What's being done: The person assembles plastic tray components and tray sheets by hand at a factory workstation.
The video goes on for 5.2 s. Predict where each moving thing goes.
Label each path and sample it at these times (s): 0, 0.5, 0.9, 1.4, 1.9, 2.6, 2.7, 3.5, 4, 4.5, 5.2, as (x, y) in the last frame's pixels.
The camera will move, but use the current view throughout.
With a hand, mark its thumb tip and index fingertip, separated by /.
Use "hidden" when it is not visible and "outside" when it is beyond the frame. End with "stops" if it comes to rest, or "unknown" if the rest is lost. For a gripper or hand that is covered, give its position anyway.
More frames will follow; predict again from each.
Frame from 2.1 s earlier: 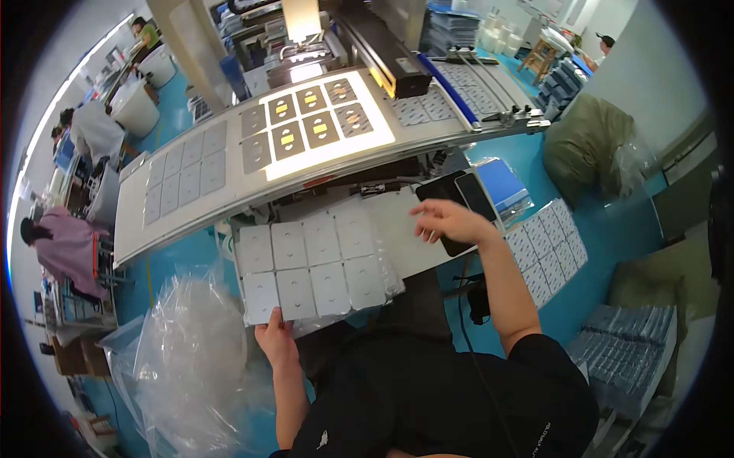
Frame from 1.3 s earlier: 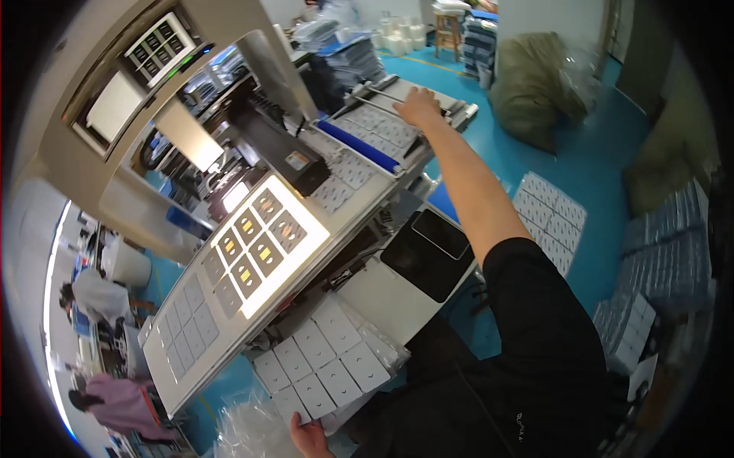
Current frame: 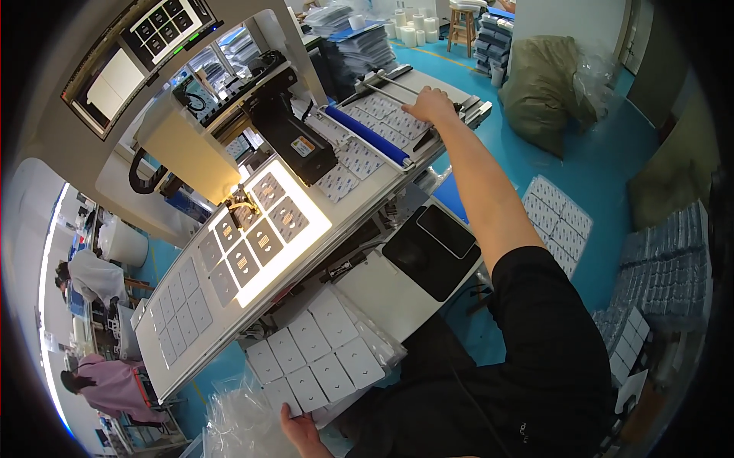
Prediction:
tray sheet with patterned white backing: (362, 142) (362, 142) (362, 142) (362, 142) (362, 142) (362, 142) (362, 142) (362, 142) (392, 122) (417, 97) (562, 136)

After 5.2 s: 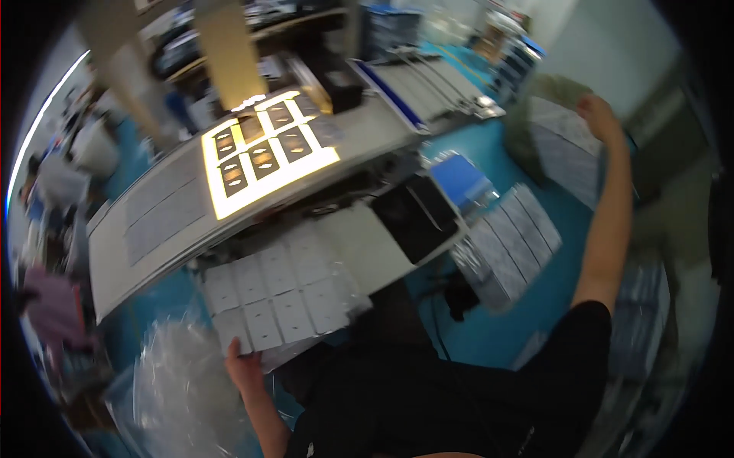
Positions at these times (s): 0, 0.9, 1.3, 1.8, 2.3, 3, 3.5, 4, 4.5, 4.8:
plain grey eight-panel tray sheet: (271, 298) (268, 296) (269, 298) (273, 297) (236, 318) (80, 331) (83, 266) (114, 259) stops
tray sheet with patterned white backing: (568, 149) (518, 241) stops
left hand: (241, 339)/(245, 331) (232, 339)/(237, 331) (235, 340)/(238, 331) (247, 343)/(238, 331) (217, 356)/(208, 348) (58, 330)/(54, 325) (65, 298)/(62, 292) (104, 293)/(103, 293) (120, 274)/(111, 293) (125, 257)/(111, 277)
right hand: (583, 108)/(585, 106) (560, 220)/(559, 222) (558, 224)/(560, 223) (519, 211)/(540, 208) (513, 205)/(533, 203) (510, 216)/(530, 214) (502, 216)/(519, 215) (518, 218)/(534, 220) stops

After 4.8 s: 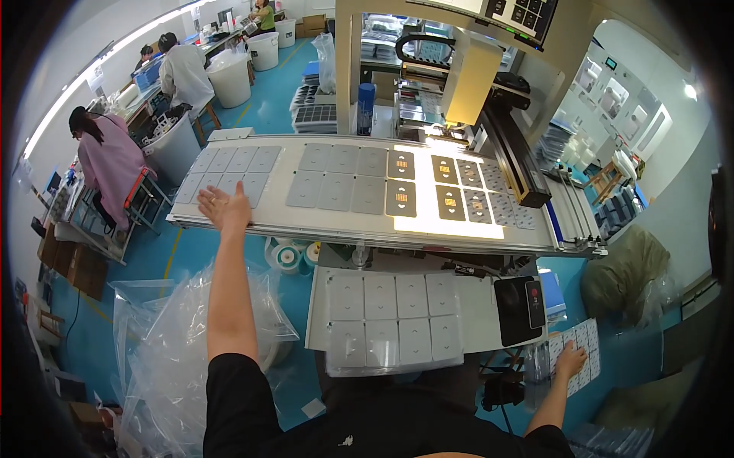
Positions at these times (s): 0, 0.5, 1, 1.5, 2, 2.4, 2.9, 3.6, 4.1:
left hand: (240, 185)/(208, 189) (252, 175)/(230, 180) stops

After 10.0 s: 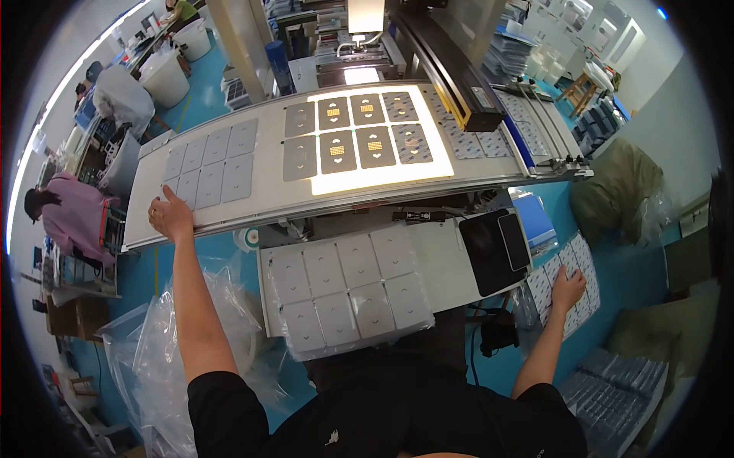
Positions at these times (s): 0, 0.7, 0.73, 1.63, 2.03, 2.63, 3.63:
left hand: (169, 186)/(160, 199) (167, 186)/(158, 199) (167, 186)/(158, 199) (169, 186)/(159, 198) (226, 210)/(215, 206) (361, 241)/(353, 231) (367, 243)/(359, 234)
right hand: (568, 268)/(582, 271) (567, 267)/(581, 270) (567, 267)/(581, 270) (566, 267)/(581, 269) (564, 260)/(581, 261) (469, 241)/(480, 224) (480, 237)/(492, 223)

